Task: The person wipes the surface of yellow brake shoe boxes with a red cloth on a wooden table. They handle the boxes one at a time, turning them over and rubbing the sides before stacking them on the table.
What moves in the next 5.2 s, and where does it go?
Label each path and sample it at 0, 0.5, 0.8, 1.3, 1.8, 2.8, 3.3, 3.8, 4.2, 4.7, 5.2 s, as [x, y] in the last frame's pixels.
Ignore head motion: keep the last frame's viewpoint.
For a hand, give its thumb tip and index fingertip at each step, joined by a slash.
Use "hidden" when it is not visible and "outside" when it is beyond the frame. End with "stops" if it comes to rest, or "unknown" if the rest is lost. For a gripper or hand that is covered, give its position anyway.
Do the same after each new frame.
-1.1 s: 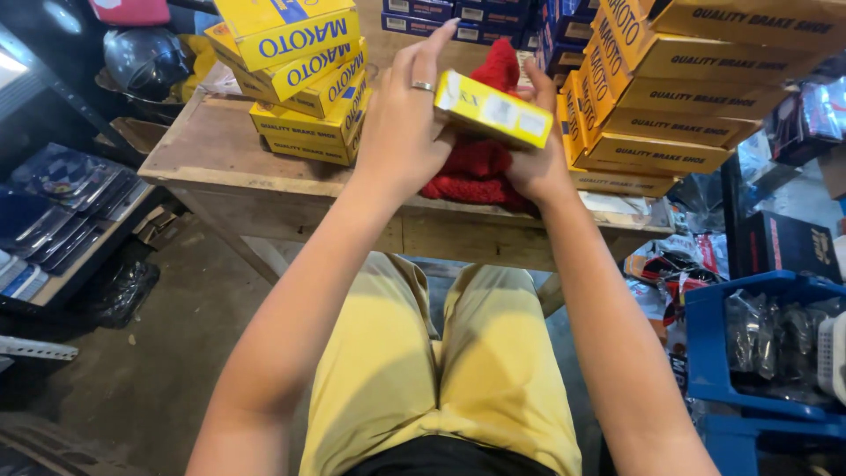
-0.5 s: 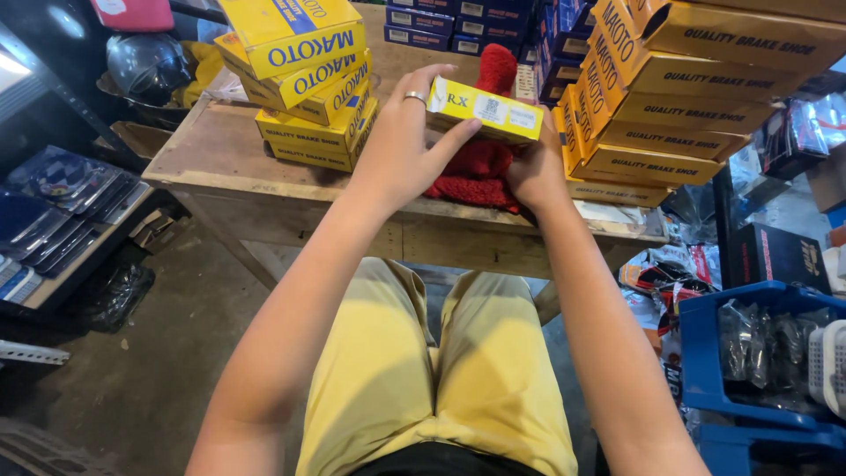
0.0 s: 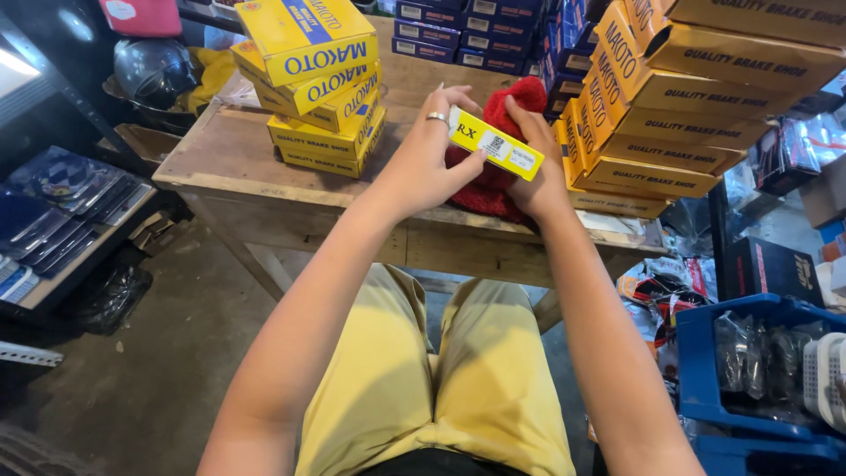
small yellow RX brake shoe box: [494, 145] [470, 107] [464, 100] [457, 122] [452, 116] [427, 133] [451, 125] [453, 127] [453, 125] [478, 125] [472, 120]
red cloth: [502, 165] [496, 148] [519, 130] [585, 95] [543, 98] [482, 134] [488, 166] [493, 172] [482, 181] [490, 188] [495, 166]
left hand: [482, 154]/[473, 114] [460, 133]/[431, 114] [457, 124]/[427, 96] [457, 151]/[431, 85] [447, 141]/[433, 94] [442, 149]/[436, 92] [452, 152]/[441, 108] [452, 151]/[435, 108] [452, 147]/[437, 109] [479, 145]/[480, 83] [478, 148]/[459, 107]
right hand: [496, 162]/[507, 102] [494, 153]/[544, 76] [530, 138]/[589, 81] [553, 116]/[687, 53] [565, 65]/[595, 18] [427, 135]/[417, 95] [486, 135]/[497, 104] [497, 136]/[501, 132] [481, 162]/[482, 146] [494, 156]/[492, 129] [505, 132]/[498, 136]

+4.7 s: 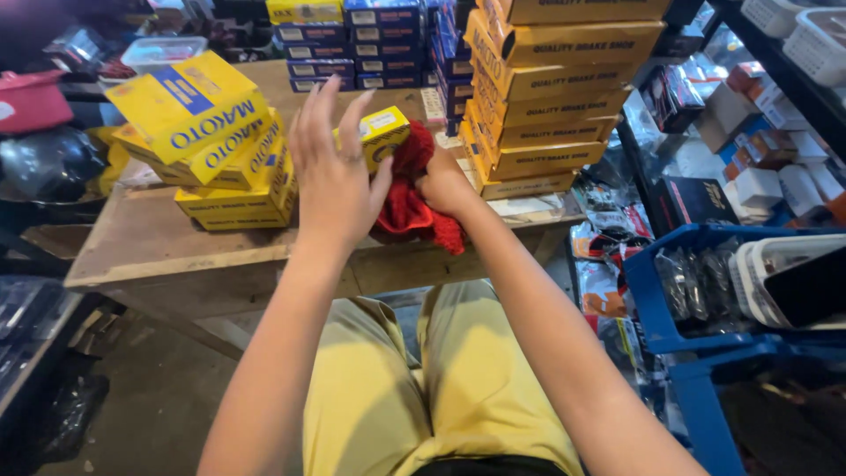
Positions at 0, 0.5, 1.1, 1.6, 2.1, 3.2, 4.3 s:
small yellow RX brake shoe box: [379, 138] [371, 135] [378, 157] [373, 159] [369, 142] outside outside
red cloth: [412, 192] [413, 171] [422, 169] [417, 185] [412, 185] [421, 196] [418, 187]
left hand: [382, 156]/[359, 101] [385, 159]/[355, 125] [373, 176]/[372, 148] [356, 178]/[367, 142] [344, 134]/[350, 142] outside [249, 6]/outside
right hand: [407, 161]/[399, 137] [411, 137]/[407, 142] [424, 133]/[420, 108] [413, 128]/[424, 124] [403, 130]/[413, 119] [403, 151]/[402, 138] [395, 146]/[389, 126]

